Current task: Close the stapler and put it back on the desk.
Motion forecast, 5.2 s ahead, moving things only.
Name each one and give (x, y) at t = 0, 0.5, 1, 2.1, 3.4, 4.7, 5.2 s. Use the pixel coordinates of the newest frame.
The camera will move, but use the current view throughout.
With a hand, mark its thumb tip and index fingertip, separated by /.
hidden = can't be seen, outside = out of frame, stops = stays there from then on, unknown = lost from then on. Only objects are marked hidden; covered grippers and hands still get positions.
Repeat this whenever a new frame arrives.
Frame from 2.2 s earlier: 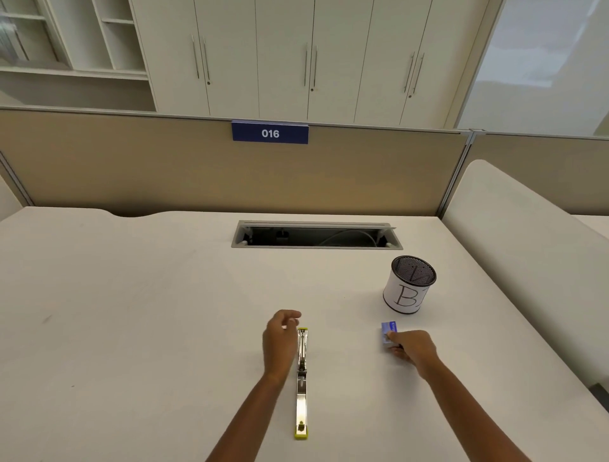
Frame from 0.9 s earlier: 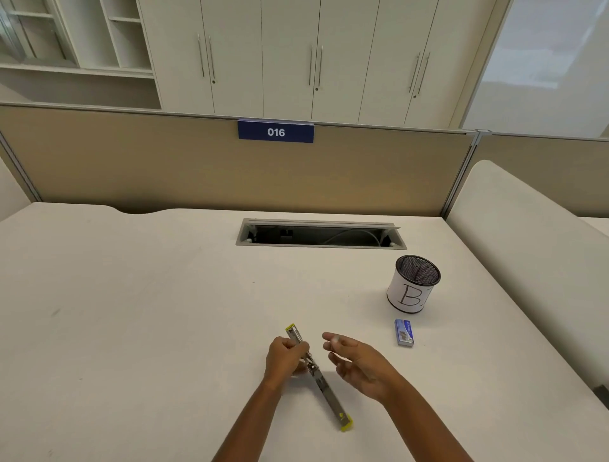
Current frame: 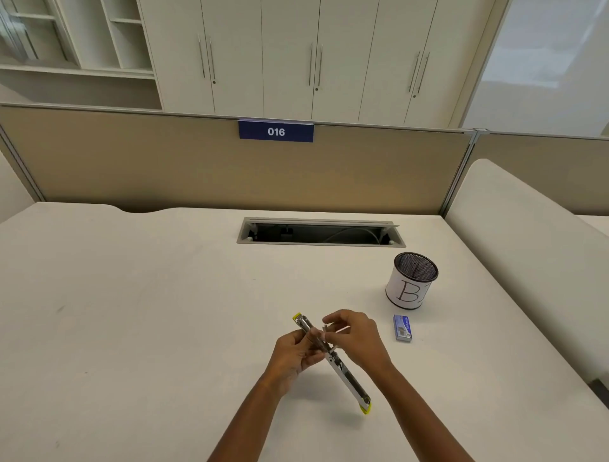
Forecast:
yellow and silver stapler: (333, 361) (336, 364) (341, 368) (330, 382) (331, 365) (339, 348) (344, 338)
left hand: (317, 330)/(326, 337) (316, 328)/(326, 340) (314, 322)/(329, 340) (320, 327)/(330, 350) (303, 327)/(317, 339) (341, 354)/(346, 362) (301, 360)/(281, 332)
right hand: (320, 334)/(322, 321) (325, 340)/(321, 333) (327, 328)/(326, 336) (329, 326)/(318, 335) (337, 364)/(322, 344) (325, 329)/(318, 334) (332, 326)/(331, 319)

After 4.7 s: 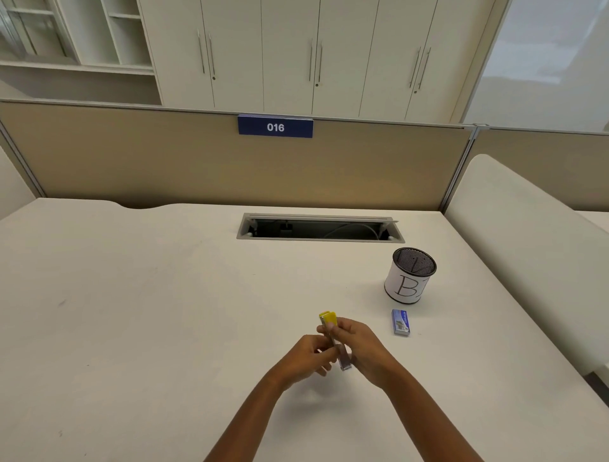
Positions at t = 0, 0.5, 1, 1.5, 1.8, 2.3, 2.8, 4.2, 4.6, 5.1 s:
yellow and silver stapler: (337, 341) (342, 331) (338, 329) (347, 324) (354, 322) (356, 298) (358, 337) (321, 341) stops
left hand: (339, 347)/(344, 355) (300, 353)/(280, 325) (285, 332)/(277, 354) (288, 345)/(277, 354) (289, 344)/(278, 354) (287, 357)/(278, 358) (291, 366)/(280, 346) (286, 354)/(277, 351) (287, 353)/(277, 350) (288, 332)/(280, 342)
right hand: (324, 323)/(316, 328) (331, 319)/(330, 313) (335, 308)/(327, 314) (340, 301)/(335, 306) (337, 303)/(337, 306) (342, 303)/(347, 293) (344, 316)/(352, 327) (332, 313)/(339, 317) (338, 312)/(332, 313) (340, 311)/(336, 311)

